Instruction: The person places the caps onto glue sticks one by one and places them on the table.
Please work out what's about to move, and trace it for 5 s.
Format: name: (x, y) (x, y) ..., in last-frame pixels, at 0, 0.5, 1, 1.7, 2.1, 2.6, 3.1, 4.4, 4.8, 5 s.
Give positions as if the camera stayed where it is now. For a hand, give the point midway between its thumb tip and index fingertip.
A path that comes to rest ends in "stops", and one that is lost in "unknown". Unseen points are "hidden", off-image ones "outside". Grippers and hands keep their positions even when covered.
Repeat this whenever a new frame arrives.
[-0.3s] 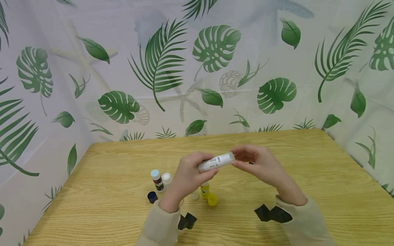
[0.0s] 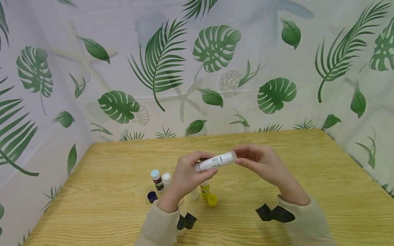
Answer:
white glue stick: (215, 163) (216, 162) (217, 162) (221, 164) (220, 161) (223, 159) (233, 156) (237, 162) stops
translucent white cap: (231, 156) (232, 156) (232, 156) (230, 153) (228, 149) (231, 148) (240, 144) (240, 152) stops
right hand: (237, 153) (237, 154) (237, 153) (236, 150) (231, 148) (232, 147) (240, 144) (241, 149) stops

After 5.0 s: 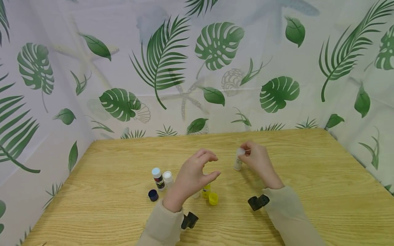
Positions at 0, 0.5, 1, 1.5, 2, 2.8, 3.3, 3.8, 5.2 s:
left hand: (223, 164) (224, 164) (224, 164) (224, 164) (223, 164) (211, 174) (212, 172) (215, 171) (214, 177)
right hand: (242, 149) (242, 148) (242, 148) (242, 146) (239, 142) (238, 153) (237, 155) (235, 157) (233, 159)

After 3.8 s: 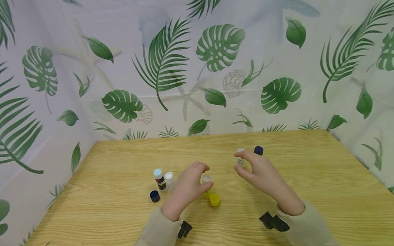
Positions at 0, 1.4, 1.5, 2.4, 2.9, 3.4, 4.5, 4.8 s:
yellow glue stick: (207, 190) (208, 188) (208, 187) (205, 173) (207, 169) (205, 168) stops
left hand: (216, 172) (216, 179) (216, 178) (215, 168) (215, 163) stops
right hand: (237, 158) (235, 160) (235, 160) (235, 161) (234, 161) (233, 161) (221, 167) (218, 176)

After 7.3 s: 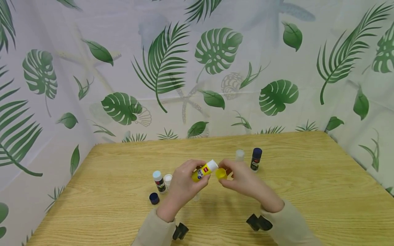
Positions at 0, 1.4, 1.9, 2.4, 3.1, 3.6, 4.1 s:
right hand: (222, 171) (226, 165) stops

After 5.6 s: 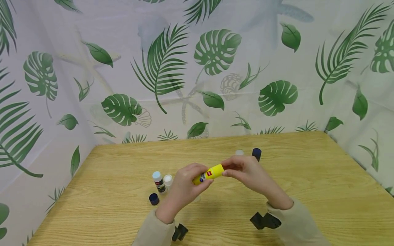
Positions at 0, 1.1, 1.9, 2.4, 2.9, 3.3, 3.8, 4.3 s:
yellow glue stick: (207, 175) (206, 173) (205, 171) (203, 172) (206, 169) (214, 164) (218, 163) (221, 164)
yellow cap: (217, 170) (214, 167) (209, 162) (208, 163) (211, 160) (218, 154) (220, 154) (222, 156)
right hand: (225, 166) (220, 162) (213, 159) (210, 162) (213, 160) (220, 154) (222, 153) (224, 154)

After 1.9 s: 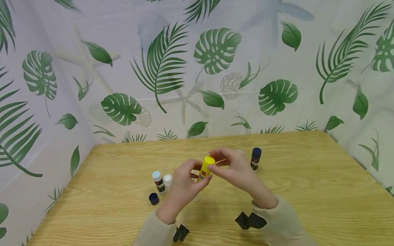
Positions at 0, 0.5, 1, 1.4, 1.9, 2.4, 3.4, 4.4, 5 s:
yellow glue stick: (204, 171) (203, 171) (206, 169) (214, 163) (218, 163) (221, 163) stops
yellow cap: (209, 162) (208, 162) (211, 160) (218, 154) (220, 154) stops
right hand: (213, 158) (210, 161) (213, 159) (220, 154) (222, 152) (224, 154) (226, 155) (225, 155) (225, 151)

